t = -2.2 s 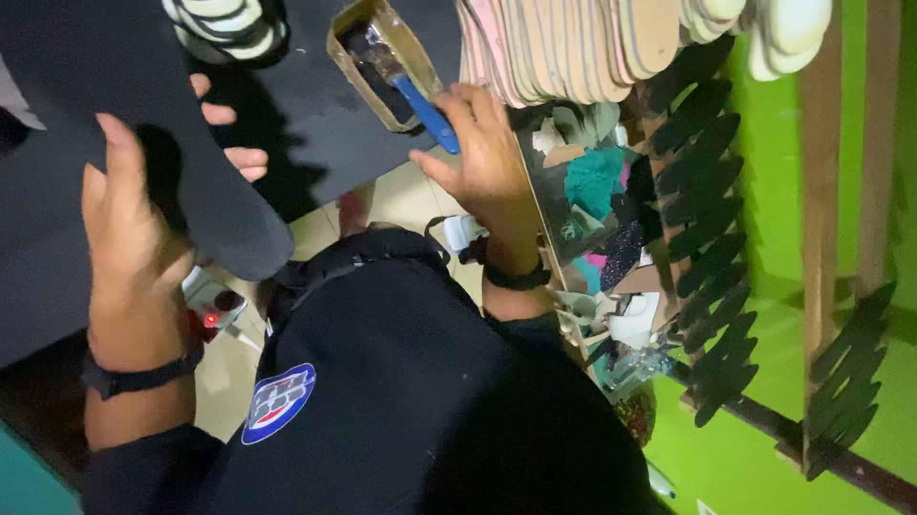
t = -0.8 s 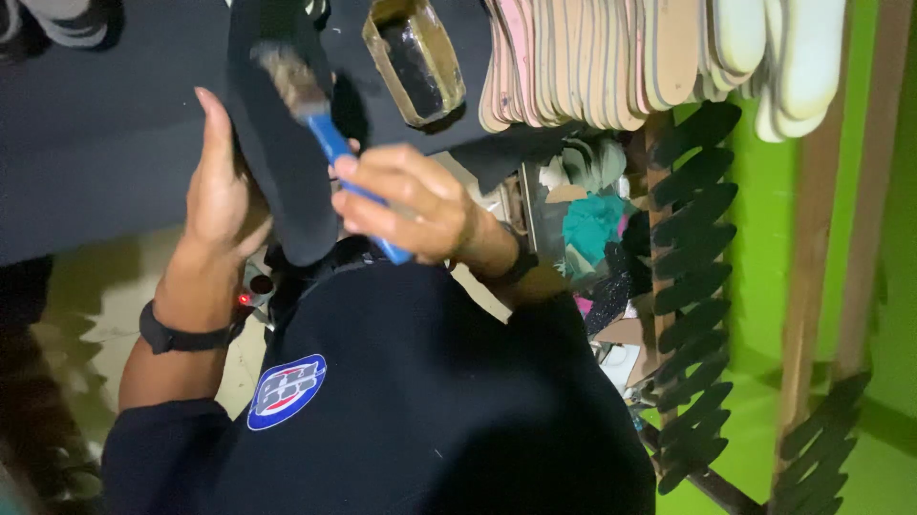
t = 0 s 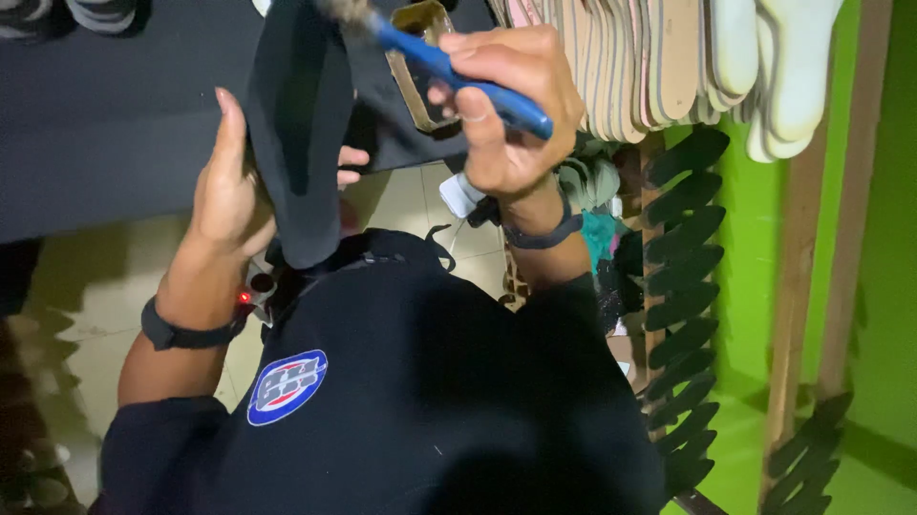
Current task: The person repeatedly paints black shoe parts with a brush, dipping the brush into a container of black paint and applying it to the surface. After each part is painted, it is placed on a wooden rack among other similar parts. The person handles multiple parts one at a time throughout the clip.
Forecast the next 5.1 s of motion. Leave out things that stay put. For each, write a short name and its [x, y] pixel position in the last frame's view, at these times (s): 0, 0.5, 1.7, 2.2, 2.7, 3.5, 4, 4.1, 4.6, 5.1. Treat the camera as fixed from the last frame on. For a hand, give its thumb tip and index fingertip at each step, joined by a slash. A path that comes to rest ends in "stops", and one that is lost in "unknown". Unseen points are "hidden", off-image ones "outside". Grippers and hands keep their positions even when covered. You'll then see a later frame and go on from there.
black insole: [301, 117] [295, 109] [286, 135] [247, 124] [248, 131] [228, 138] [203, 145] [209, 148] [209, 150] [252, 155]
blue-handled brush: [427, 60] [319, 130] [357, 134] [300, 222] [342, 171] [360, 183] [306, 265] [324, 252] [305, 158] [342, 128]
left hand: [215, 94]/[328, 89] [216, 93]/[302, 78] [182, 101]/[317, 104] [139, 99]/[270, 51] [135, 83]/[265, 59] [112, 93]/[270, 66] [86, 136]/[224, 76] [85, 133]/[235, 81] [94, 137]/[237, 103] [131, 109]/[277, 101]
right hand: [467, 89]/[461, 54] [321, 190]/[323, 169] [388, 184]/[386, 158] [318, 270]/[313, 269] [364, 225]/[361, 196] [394, 232]/[402, 220] [331, 313]/[324, 293] [359, 295]/[354, 278] [319, 212]/[316, 193] [352, 174]/[358, 149]

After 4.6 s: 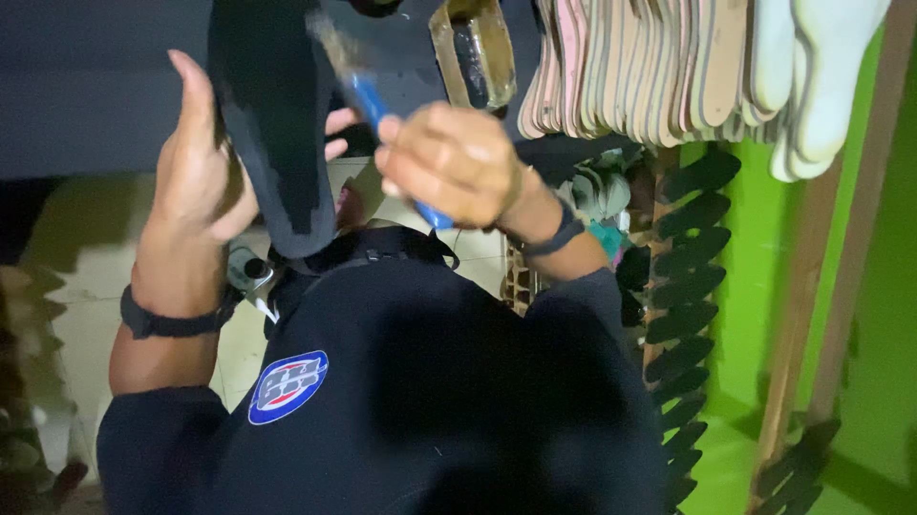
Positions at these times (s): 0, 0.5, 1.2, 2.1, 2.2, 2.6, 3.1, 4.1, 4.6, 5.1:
black insole: [275, 100] [314, 111] [309, 106] [312, 115] [316, 112] [296, 116] [309, 113] [308, 106] [300, 83] [291, 84]
blue-handled brush: [375, 114] [423, 85] [423, 98] [388, 122] [371, 91] [324, 205] [321, 181] [377, 168] [323, 195] [316, 187]
left hand: [179, 67]/[304, 60] [215, 47]/[342, 63] [221, 60]/[334, 60] [248, 71]/[339, 68] [255, 83]/[316, 51] [229, 64]/[306, 52] [254, 89]/[287, 43] [236, 61]/[321, 51] [239, 73]/[275, 51] [226, 73]/[265, 42]
right hand: [378, 171]/[384, 148] [422, 133]/[437, 107] [435, 152]/[442, 134] [408, 172]/[407, 153] [390, 145]/[394, 119] [338, 262]/[337, 243] [328, 241]/[336, 219] [409, 207]/[406, 189] [325, 251]/[332, 240] [329, 248]/[337, 227]

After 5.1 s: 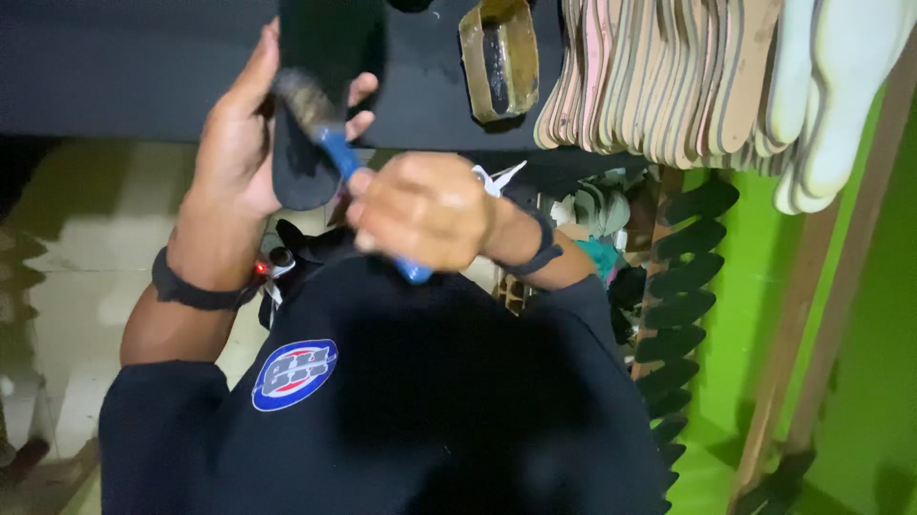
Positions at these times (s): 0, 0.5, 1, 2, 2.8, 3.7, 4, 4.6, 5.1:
black insole: [324, 60] [290, 55] [280, 47] [271, 44] [259, 35] [290, 36] [256, 26] stops
blue-handled brush: [345, 164] [380, 158] [380, 197] [331, 151] [342, 219] [389, 155] [362, 189] [384, 193] [428, 150]
left hand: [261, 41]/[303, 15] [216, 24]/[273, 21] [199, 6]/outside [196, 18]/[273, 5] [191, 17]/outside [222, 7]/outside outside [177, 8]/outside outside
right hand: [351, 229]/[363, 207] [396, 204]/[404, 185] [420, 207]/[413, 195] [346, 211]/[353, 188] [365, 270]/[364, 249] [399, 222]/[407, 201] [368, 238]/[374, 216] [403, 241]/[405, 219] [451, 191]/[449, 172]

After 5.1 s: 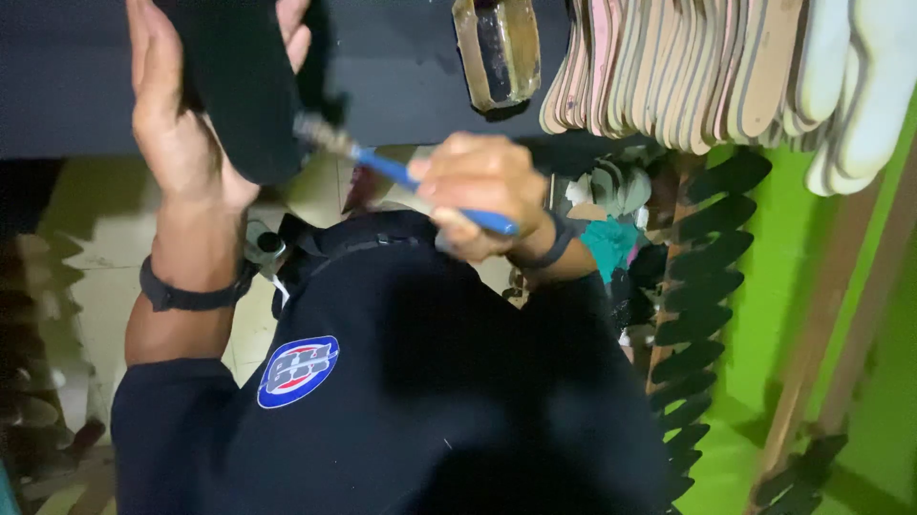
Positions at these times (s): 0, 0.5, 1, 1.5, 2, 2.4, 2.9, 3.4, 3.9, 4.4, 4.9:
black insole: [234, 50] [279, 46] [312, 46] [303, 44] [313, 34] [367, 31] [412, 43] [478, 136] [616, 328] [748, 473] [825, 503]
blue-handled brush: [401, 175] [369, 128] [410, 117] [416, 168] [439, 192] [531, 65] [515, 68] hidden hidden hidden hidden
left hand: [141, 14]/outside [210, 26]/outside [249, 16]/outside [231, 7]/outside [243, 1]/outside [315, 40]/outside [367, 58]/[391, 18] [436, 127]/[468, 103] [581, 304]/[614, 293] [723, 451]/[752, 446] [822, 477]/[830, 469]
right hand: [429, 215]/[424, 196] [378, 178]/[386, 168] [429, 156]/[432, 141] [433, 208]/[437, 191] [465, 221]/[465, 202] [544, 75]/[549, 60] [514, 111]/[515, 91] [486, 243]/[510, 211] [487, 391]/[577, 368] [611, 473]/[704, 511] [719, 489]/outside

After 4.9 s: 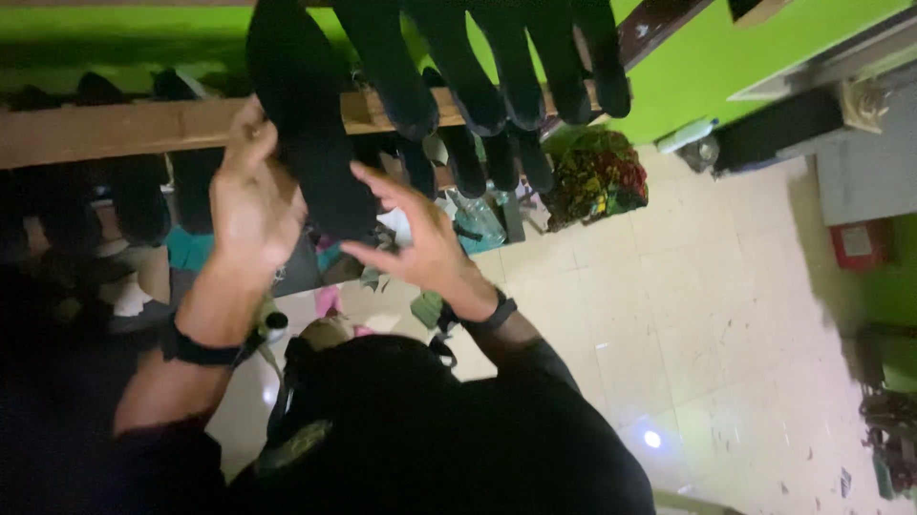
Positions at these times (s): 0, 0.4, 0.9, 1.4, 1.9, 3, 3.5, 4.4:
black insole: [311, 122] [300, 61] [302, 52] [278, 43] stops
left hand: [267, 130]/[276, 84] [247, 98]/[212, 33] [262, 82]/[257, 17] [265, 90]/[255, 17] [130, 371]/[122, 348] outside outside outside
right hand: [348, 256]/[367, 176] [328, 159]/[345, 88] [317, 131]/[330, 81] [322, 146]/[332, 103] [360, 231]/[350, 211] outside outside outside

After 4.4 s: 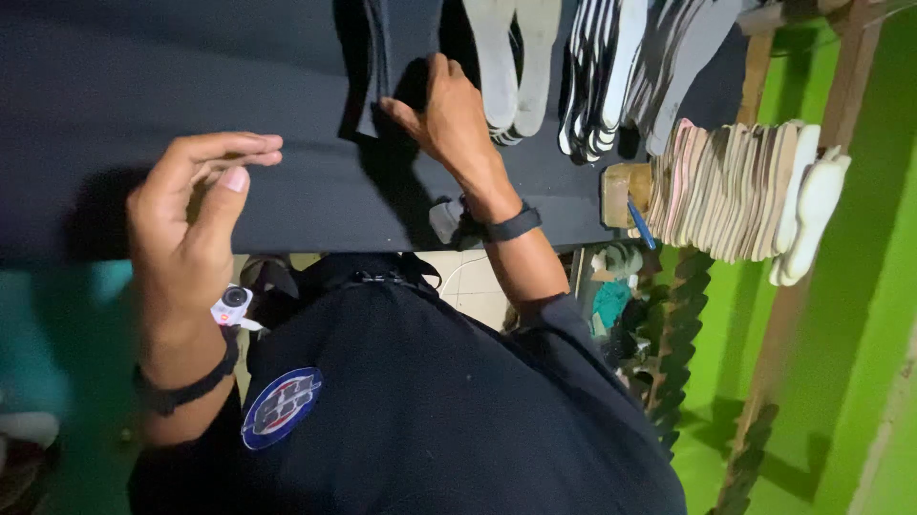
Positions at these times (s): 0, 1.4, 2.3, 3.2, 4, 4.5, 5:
blue-handled brush: [638, 219] [638, 219] [644, 205] [681, 226] [714, 226] [649, 270] [692, 223]
black insole: [410, 36] [564, 201] [614, 239] [661, 234] [661, 246] [658, 235] [651, 233]
left hand: [239, 170]/[255, 143] [606, 209]/[573, 163] [636, 223]/[618, 237] [671, 221]/[651, 213] [665, 224]/[656, 225] [666, 215]/[657, 205] [651, 218]/[648, 219]
right hand: [386, 101]/[428, 63] [606, 268]/[612, 227] [657, 235]/[669, 223] [713, 246]/[712, 235] [744, 248]/[749, 238] [685, 287]/[688, 277] [707, 257]/[717, 252]

